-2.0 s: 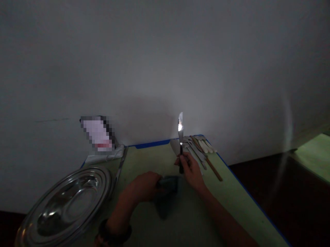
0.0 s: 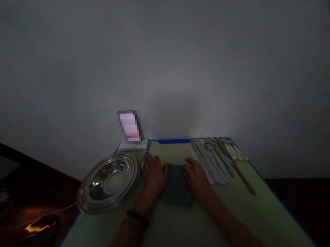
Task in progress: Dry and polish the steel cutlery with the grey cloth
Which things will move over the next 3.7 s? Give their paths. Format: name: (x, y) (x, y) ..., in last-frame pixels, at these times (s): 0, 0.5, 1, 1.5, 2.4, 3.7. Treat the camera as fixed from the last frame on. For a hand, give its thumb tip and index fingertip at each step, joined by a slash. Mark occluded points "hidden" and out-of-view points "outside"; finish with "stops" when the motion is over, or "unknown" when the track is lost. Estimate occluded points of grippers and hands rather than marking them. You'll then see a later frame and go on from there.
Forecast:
grey cloth: (176, 185) (174, 186) (177, 185) (177, 179) (188, 151) (163, 158)
steel table knife: (146, 155) (167, 165) (161, 168) (161, 173) (165, 162) hidden
left hand: (166, 164)/(156, 157) (157, 176)/(157, 168) (162, 179)/(159, 178) (163, 182)/(161, 181) (166, 175)/(169, 180) (168, 180)/(170, 190)
right hand: (186, 172)/(181, 167) (181, 179)/(179, 174) (181, 223)/(177, 176) (190, 188)/(181, 172) (185, 148)/(186, 145) (164, 149)/(159, 152)

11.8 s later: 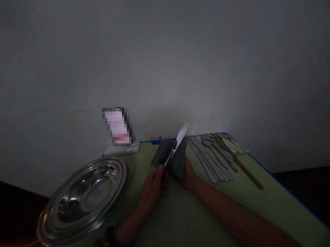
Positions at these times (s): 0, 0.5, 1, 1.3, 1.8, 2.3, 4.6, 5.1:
steel table knife: (173, 152) (176, 156) (169, 158) (166, 155) (170, 169) (169, 167) (170, 169) (170, 159)
left hand: (164, 164)/(167, 178) (165, 165)/(161, 186) (172, 176)/(175, 179) (174, 174)/(175, 183) (176, 179)/(177, 192) (179, 184)/(177, 198) (177, 179)/(175, 181) (174, 174)/(172, 177)

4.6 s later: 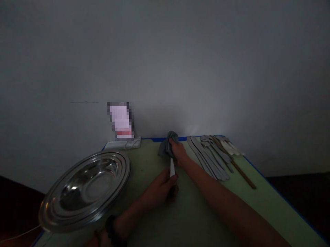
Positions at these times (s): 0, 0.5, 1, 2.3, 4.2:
grey cloth: hidden (168, 157) (170, 138) (165, 151) (174, 157)
steel table knife: (172, 165) (172, 156) (169, 161) (169, 167) (175, 166)
left hand: (179, 175)/(176, 178) (177, 170)/(174, 173) (173, 170)/(174, 170) (173, 171)/(172, 175) (178, 179)/(176, 182)

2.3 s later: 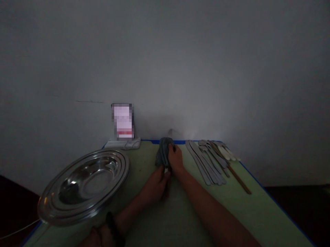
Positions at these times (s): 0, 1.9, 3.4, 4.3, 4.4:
grey cloth: (164, 152) (172, 158) (167, 159) stops
steel table knife: (167, 168) (173, 167) (170, 161) stops
left hand: (171, 172)/(170, 176) (175, 179)/(173, 183) (172, 177)/(170, 192) stops
right hand: (170, 144)/(167, 147) (174, 153)/(172, 151) (167, 155)/(165, 155) stops

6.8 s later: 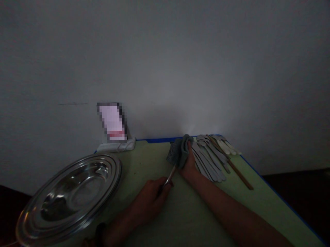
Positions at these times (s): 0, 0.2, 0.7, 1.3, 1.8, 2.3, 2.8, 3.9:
grey cloth: (179, 151) (166, 154) (163, 155) (178, 149) (170, 152) (167, 151) (164, 149) (166, 155)
steel table knife: (171, 174) (163, 171) (160, 175) (171, 171) (164, 173) (162, 172) (160, 174) (162, 181)
left hand: (171, 184)/(172, 189) (165, 174)/(166, 184) (162, 166)/(161, 186) (168, 178)/(162, 193) (166, 170)/(161, 188) (165, 169)/(162, 187) (162, 165)/(161, 182) (167, 173)/(166, 187)
right hand: (187, 141)/(176, 143) (170, 145)/(166, 156) (162, 154)/(160, 161) (183, 140)/(176, 142) (170, 145)/(168, 148) (165, 154)/(164, 152) (173, 146)/(168, 148) (168, 151)/(167, 147)

